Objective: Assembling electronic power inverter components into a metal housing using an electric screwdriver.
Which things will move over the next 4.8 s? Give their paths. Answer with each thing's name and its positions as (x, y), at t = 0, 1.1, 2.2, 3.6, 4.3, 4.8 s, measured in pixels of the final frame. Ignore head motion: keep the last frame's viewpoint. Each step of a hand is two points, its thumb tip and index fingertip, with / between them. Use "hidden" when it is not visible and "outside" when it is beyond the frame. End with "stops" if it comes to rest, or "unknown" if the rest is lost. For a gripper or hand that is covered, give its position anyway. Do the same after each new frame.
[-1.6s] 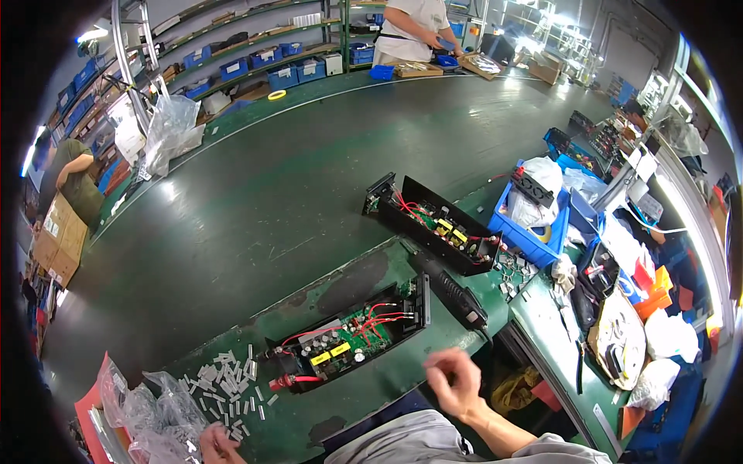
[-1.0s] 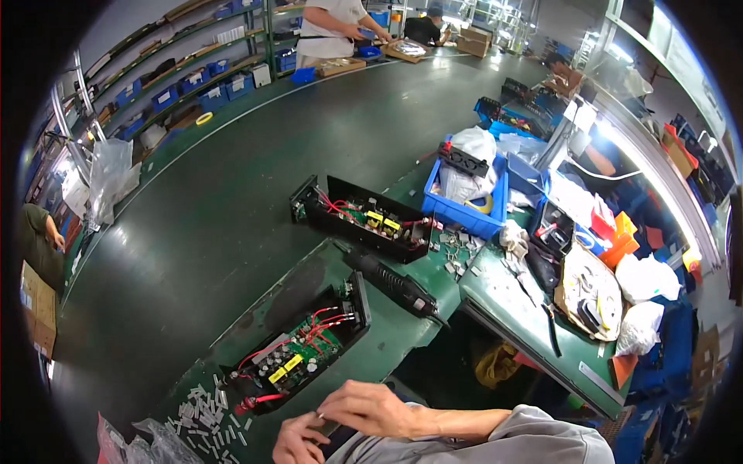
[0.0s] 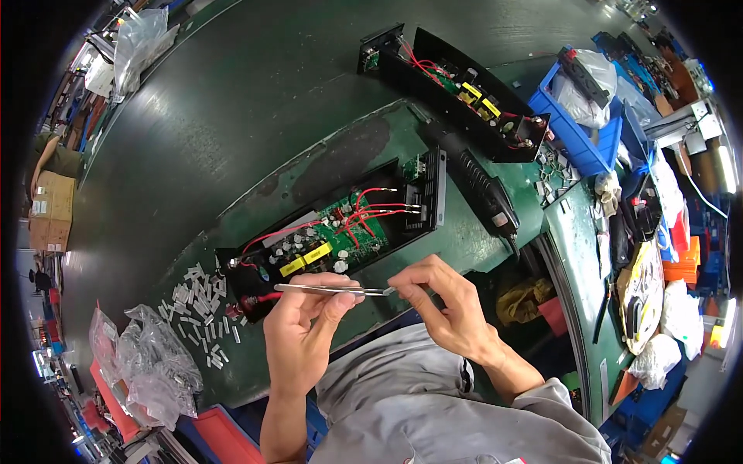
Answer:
black electric screwdriver: (482, 189) (488, 250) (425, 333) (425, 335) (401, 343) (422, 338)
metal tweezers: (331, 290) (342, 279) (341, 271) (345, 275) (326, 273) (356, 283)
small metal clamp strip: (388, 291) (374, 247) (374, 247) (369, 245) hidden hidden
left hand: (342, 295)/(336, 280) (351, 273)/(348, 262) (351, 269)/(347, 257) (352, 266)/(354, 250) (330, 268)/(334, 258) (346, 280)/(347, 257)
right hand: (400, 289)/(394, 279) (480, 300)/(501, 269) (451, 354)/(439, 343) (455, 352)/(431, 353) (429, 347)/(399, 350) (452, 346)/(419, 357)

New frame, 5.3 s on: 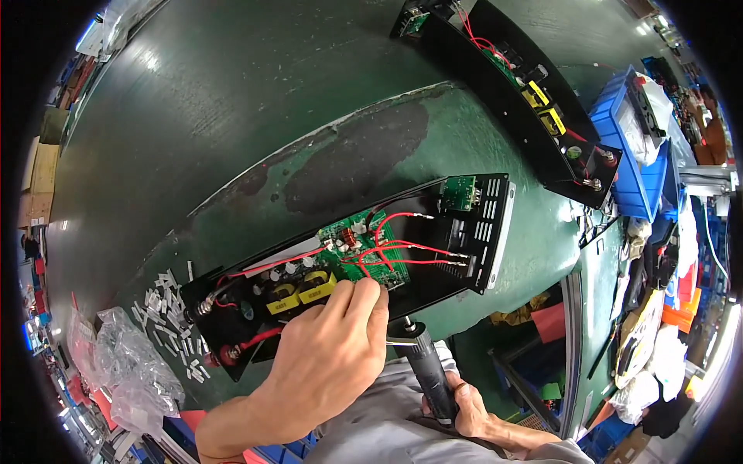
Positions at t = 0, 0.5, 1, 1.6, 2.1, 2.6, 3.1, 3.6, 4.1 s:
black electric screwdriver: (428, 371) (426, 375) (436, 351) (531, 235) (528, 229) (525, 220) stops
metal tweezers: (392, 341) (387, 351) (395, 316) (182, 353) (191, 348) (194, 353) hidden hidden hidden
left hand: (365, 331)/(375, 293) (363, 336)/(375, 297) (382, 308)/(376, 297) (181, 345)/(175, 345) (191, 340)/(183, 340) (192, 340)/(185, 339) (193, 351)/(185, 348) (188, 352)/(180, 347) (198, 355)/(189, 345)
right hand: (463, 387)/(421, 388) (457, 382)/(415, 387) (458, 351)/(428, 374) (521, 281)/(543, 247) (424, 181)/(412, 148) outside unknown

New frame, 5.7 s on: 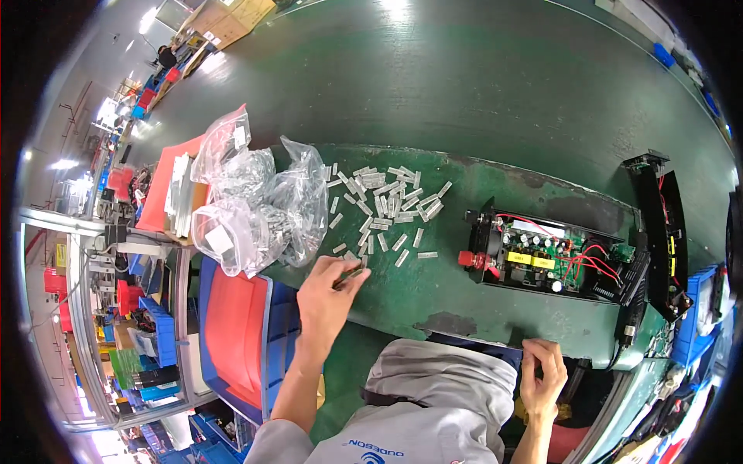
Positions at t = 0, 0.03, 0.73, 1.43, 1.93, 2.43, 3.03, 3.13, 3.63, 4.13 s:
metal tweezers: (348, 275) (354, 273) (462, 334) (499, 298) (523, 294) (551, 290) (535, 290) stops
left hand: (357, 274)/(351, 265) (361, 274)/(354, 264) (454, 323)/(452, 318) (492, 297)/(488, 290) (534, 305)/(526, 312) (556, 303)/(557, 281) (541, 304)/(543, 286) stops
right hand: (527, 353)/(526, 345) (526, 354)/(526, 346) (475, 349)/(482, 324) (515, 343)/(524, 329) (507, 341)/(511, 327) (508, 345)/(513, 333) (544, 330)/(548, 321) (542, 331)/(546, 322) (541, 330)/(548, 314) (555, 323)/(558, 314)

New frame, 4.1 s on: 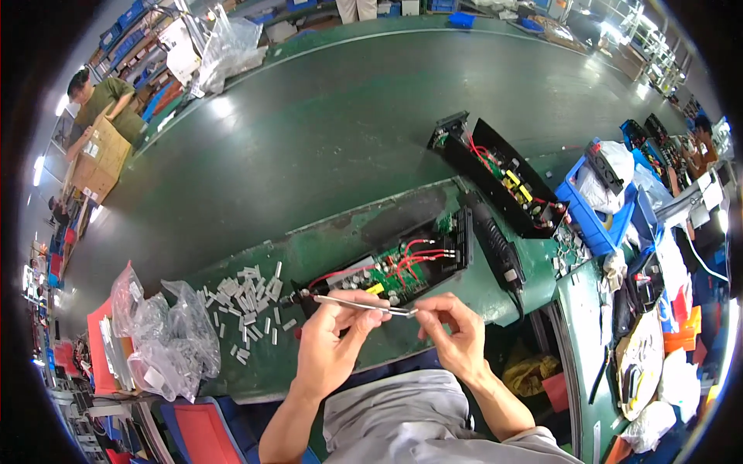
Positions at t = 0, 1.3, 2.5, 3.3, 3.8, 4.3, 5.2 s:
black electric screwdriver: (497, 246) (495, 252) (436, 357) (435, 358) (436, 366) stops
metal tweezers: (362, 305) (387, 323) (381, 318) (381, 317) (401, 325) (407, 331) (410, 317)
small metal clamp strip: (412, 313) hidden (404, 294) (404, 295) hidden hidden hidden
left hand: (373, 315)/(368, 299) (391, 318)/(394, 304) (387, 316)/(391, 296) (387, 313)/(391, 298) (391, 328)/(398, 304) (388, 327)/(396, 305) (395, 325)/(398, 305)
right hand: (416, 317)/(413, 308) (500, 289)/(523, 254) (455, 402)/(444, 393) (458, 393)/(433, 400) (434, 417)/(433, 408) (465, 388)/(431, 410) (472, 386)/(435, 404)

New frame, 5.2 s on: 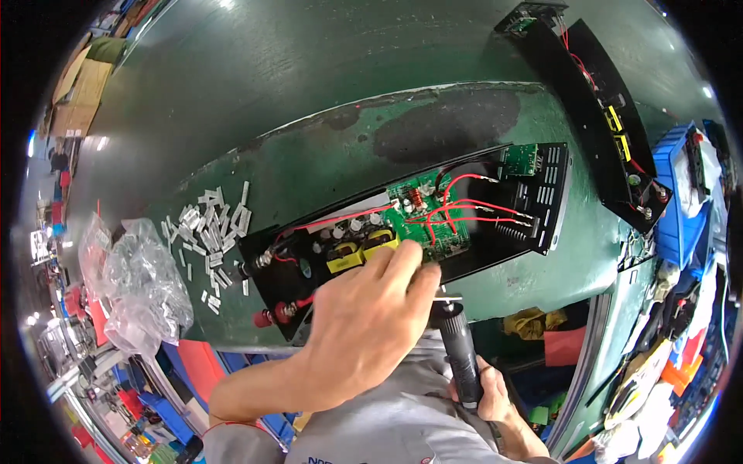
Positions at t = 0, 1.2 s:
black electric screwdriver: (460, 351) (578, 248)
metal tweezers: (439, 297) (252, 203)
left hand: (414, 300)/(425, 275) (255, 190)/(285, 176)
right hand: (488, 369)/(440, 368) (558, 287)/(594, 255)

